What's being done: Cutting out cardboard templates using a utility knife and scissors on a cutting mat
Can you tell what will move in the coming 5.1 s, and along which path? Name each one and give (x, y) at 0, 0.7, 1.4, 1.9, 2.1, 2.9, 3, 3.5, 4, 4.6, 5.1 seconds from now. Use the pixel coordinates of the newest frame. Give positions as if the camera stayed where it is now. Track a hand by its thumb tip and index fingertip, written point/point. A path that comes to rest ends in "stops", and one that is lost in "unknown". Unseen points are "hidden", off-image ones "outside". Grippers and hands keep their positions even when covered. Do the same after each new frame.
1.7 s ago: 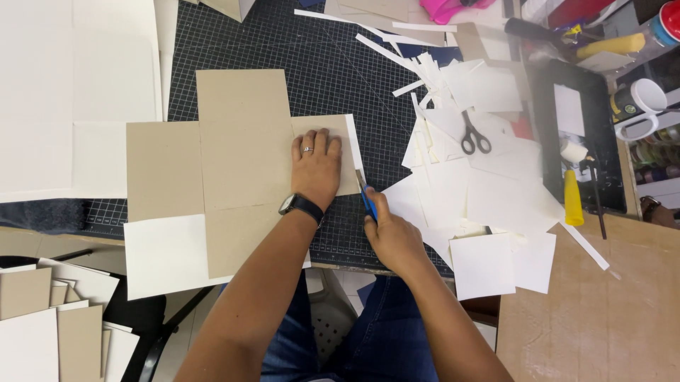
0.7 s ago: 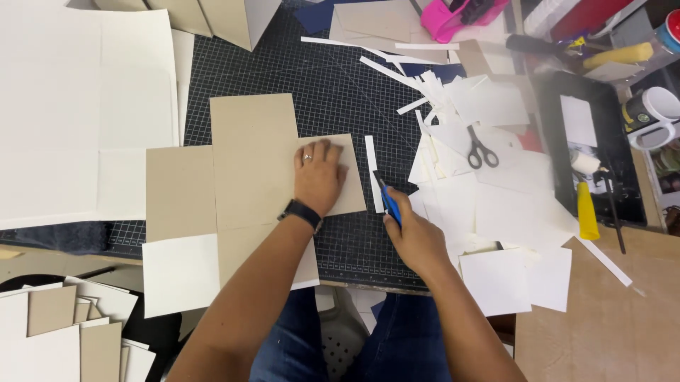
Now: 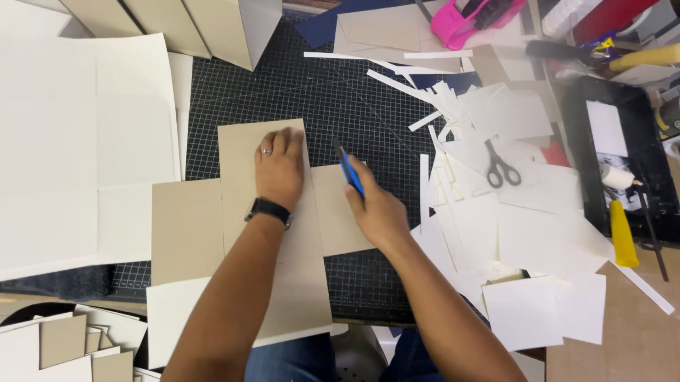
blue utility knife: (351, 173) (317, 146) (316, 160) (327, 160) (323, 148) (317, 150) (316, 151) (324, 156) (318, 151) (321, 161) (318, 153)
right hand: (345, 191)/(348, 159) (309, 158)/(311, 134) (313, 176)/(311, 155) (316, 175)/(319, 152) (315, 159)/(317, 141) (312, 163)/(310, 146) (312, 165)/(310, 150) (318, 169)/(318, 148) (312, 164)/(312, 147) (316, 174)/(316, 156) (312, 165)/(313, 147)

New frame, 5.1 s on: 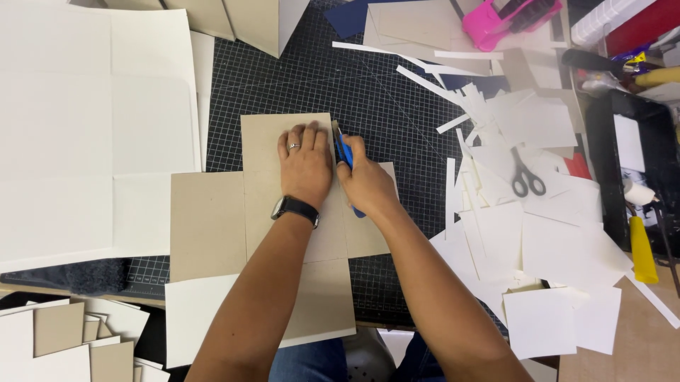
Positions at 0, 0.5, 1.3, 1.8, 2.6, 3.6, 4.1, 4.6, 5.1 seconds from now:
cross-shaped cardboard template: (286, 215) (286, 215) (286, 215) (297, 217) (347, 294) outside hidden outside (363, 281)
blue utility knife: (343, 150) (341, 156) (347, 153) (474, 176) (494, 187) stops
white square paper offcut: (193, 315) (193, 315) (193, 315) (239, 328) outside outside outside hidden hidden
left hand: (327, 146)/(323, 135) (326, 146)/(322, 134) (326, 145)/(322, 134) (336, 163)/(319, 112) (386, 209)/(387, 182) (665, 381)/(586, 369) unknown
right hand: (344, 164)/(343, 145) (344, 173)/(343, 152) (346, 167)/(346, 146) (468, 183)/(479, 152) (415, 230)/(405, 198) outside outside (607, 275)/(623, 263) (470, 316)/(459, 312)

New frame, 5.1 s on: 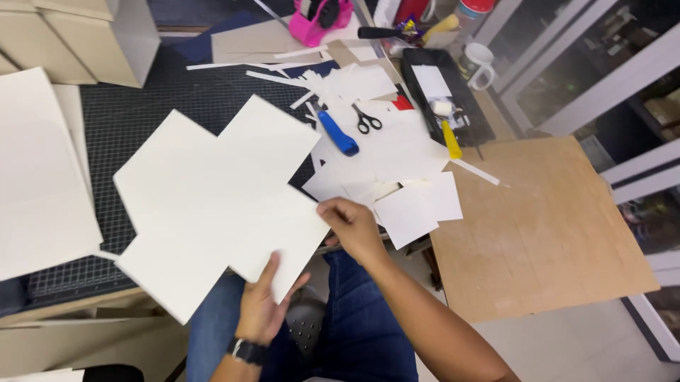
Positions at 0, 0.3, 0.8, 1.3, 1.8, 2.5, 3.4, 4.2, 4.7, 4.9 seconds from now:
cross-shaped cardboard template: (218, 202) (206, 218) (201, 206) (202, 202) (201, 202) (204, 201) (203, 200) (207, 197) (200, 203) (201, 203)
large black-handled scissors: hidden hidden hidden hidden hidden hidden (431, 175) (425, 184) (404, 181) (405, 187)
white square paper offcut: (405, 216) (405, 216) (405, 216) (405, 216) (405, 213) (419, 129) (381, 119) stops
white square paper offcut: (444, 196) (444, 196) (444, 196) (445, 186) (436, 196) (417, 198) (441, 175) (411, 149) stops
left hand: (276, 256)/(273, 240) (262, 271)/(263, 262) (260, 263)/(262, 263) (264, 262)/(260, 259) (266, 262)/(261, 259) (266, 261)/(256, 254) (264, 259)/(262, 262) (267, 258)/(267, 265) (261, 264)/(260, 267) (261, 264)/(255, 260)
right hand: (321, 211)/(316, 213) (379, 157)/(379, 160) (367, 126)/(377, 125) (415, 197)/(410, 197) (413, 221)/(446, 191) (441, 142)/(450, 142) (444, 187)/(449, 169) (415, 183)/(432, 176) (404, 178)/(430, 154) (406, 183)/(434, 150)

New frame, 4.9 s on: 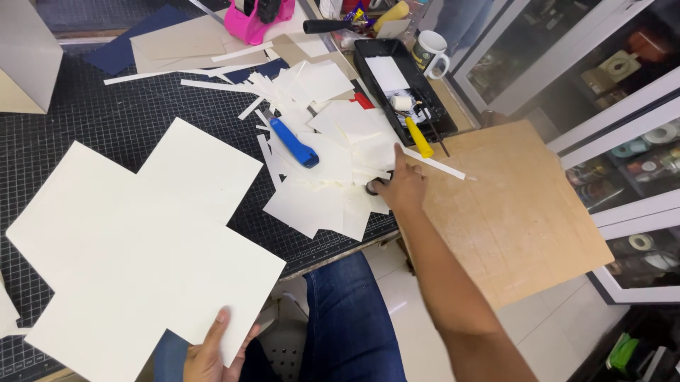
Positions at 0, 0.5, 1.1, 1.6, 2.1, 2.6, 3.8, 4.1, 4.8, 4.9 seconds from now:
cross-shaped cardboard template: (141, 253) (146, 244) (150, 240) (158, 241) (161, 242) (161, 240) (158, 243) stops
large black-handled scissors: (374, 188) (435, 213) (476, 261) (350, 275) (341, 275) stops
left hand: (227, 309)/(220, 300) (227, 310)/(226, 287) (232, 311)/(241, 289) (242, 314)/(242, 290) (246, 313)/(244, 288) stops
right hand: (374, 184)/(399, 145) (453, 242)/(469, 217) (475, 313)/(463, 289) (363, 334)/(403, 302) (358, 332)/(396, 295) (361, 323)/(398, 299) (361, 332)/(403, 299) (359, 324)/(393, 293) (359, 318)/(392, 294) (358, 325)/(395, 294)

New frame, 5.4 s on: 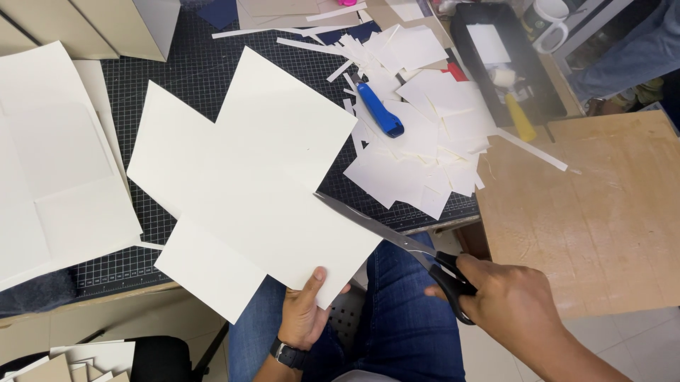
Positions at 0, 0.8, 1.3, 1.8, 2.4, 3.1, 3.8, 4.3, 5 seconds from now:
cross-shaped cardboard template: (248, 191) (248, 190) (249, 186) (292, 209) (258, 159) (338, 65) (241, 159) (248, 133) (247, 123)
blue utility knife: (379, 109) (379, 109) (379, 109) (379, 109) (379, 109) (379, 109) (379, 109) (368, 99) (288, 196)
large black-handled scissors: (416, 247) (417, 244) (493, 185) (472, 143) stops
white square paper offcut: hidden hidden hidden hidden hidden (171, 207) (262, 247) (279, 219) (275, 208)
left hand: (321, 269)/(315, 246) (321, 269)/(313, 245) (316, 262)/(310, 240) (301, 292)/(327, 273) outside/(208, 299) (98, 310)/(40, 280) (179, 195)/(173, 201) (204, 181)/(157, 183) (245, 176)/(235, 153)
right hand: (431, 291)/(468, 279) (438, 285)/(476, 277) (493, 223)/(528, 229) (427, 171)/(445, 124) (345, 153)/(353, 132) (484, 33)/(496, 43) (456, 113)/(460, 103) (368, 119)/(375, 95) (308, 213)/(296, 184)

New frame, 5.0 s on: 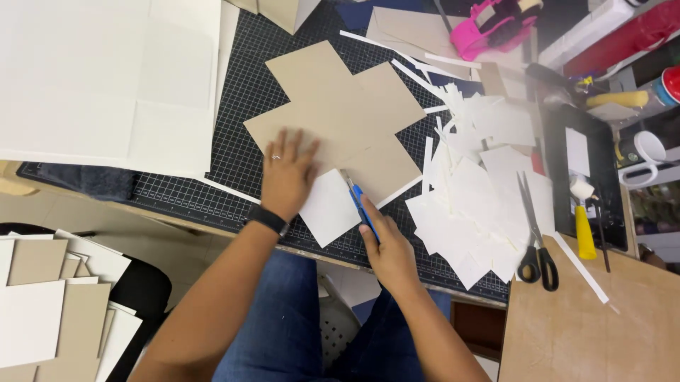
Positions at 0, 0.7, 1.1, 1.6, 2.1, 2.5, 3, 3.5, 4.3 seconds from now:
blue utility knife: (361, 207) (347, 194) (347, 191) (349, 192) (360, 206) (371, 221) (385, 238) (382, 280) (364, 258)
white square paper offcut: (329, 209) (328, 210) (328, 210) (328, 210) (328, 210) (328, 210) (328, 210) (339, 237) (330, 233)
left hand: (316, 167)/(318, 143) (323, 173)/(318, 150) (323, 173)/(318, 151) (323, 173)/(317, 151) (322, 173)/(317, 151) (322, 173)/(318, 150) (322, 173)/(317, 150) (333, 205)/(323, 174) (309, 144)/(283, 105)
right hand: (364, 229)/(364, 198) (357, 222)/(357, 194) (358, 220)/(355, 194) (364, 223)/(358, 197) (376, 240)/(369, 212) (387, 255)/(379, 226) (401, 273)/(391, 242) (355, 291)/(365, 288) (331, 266)/(347, 266)

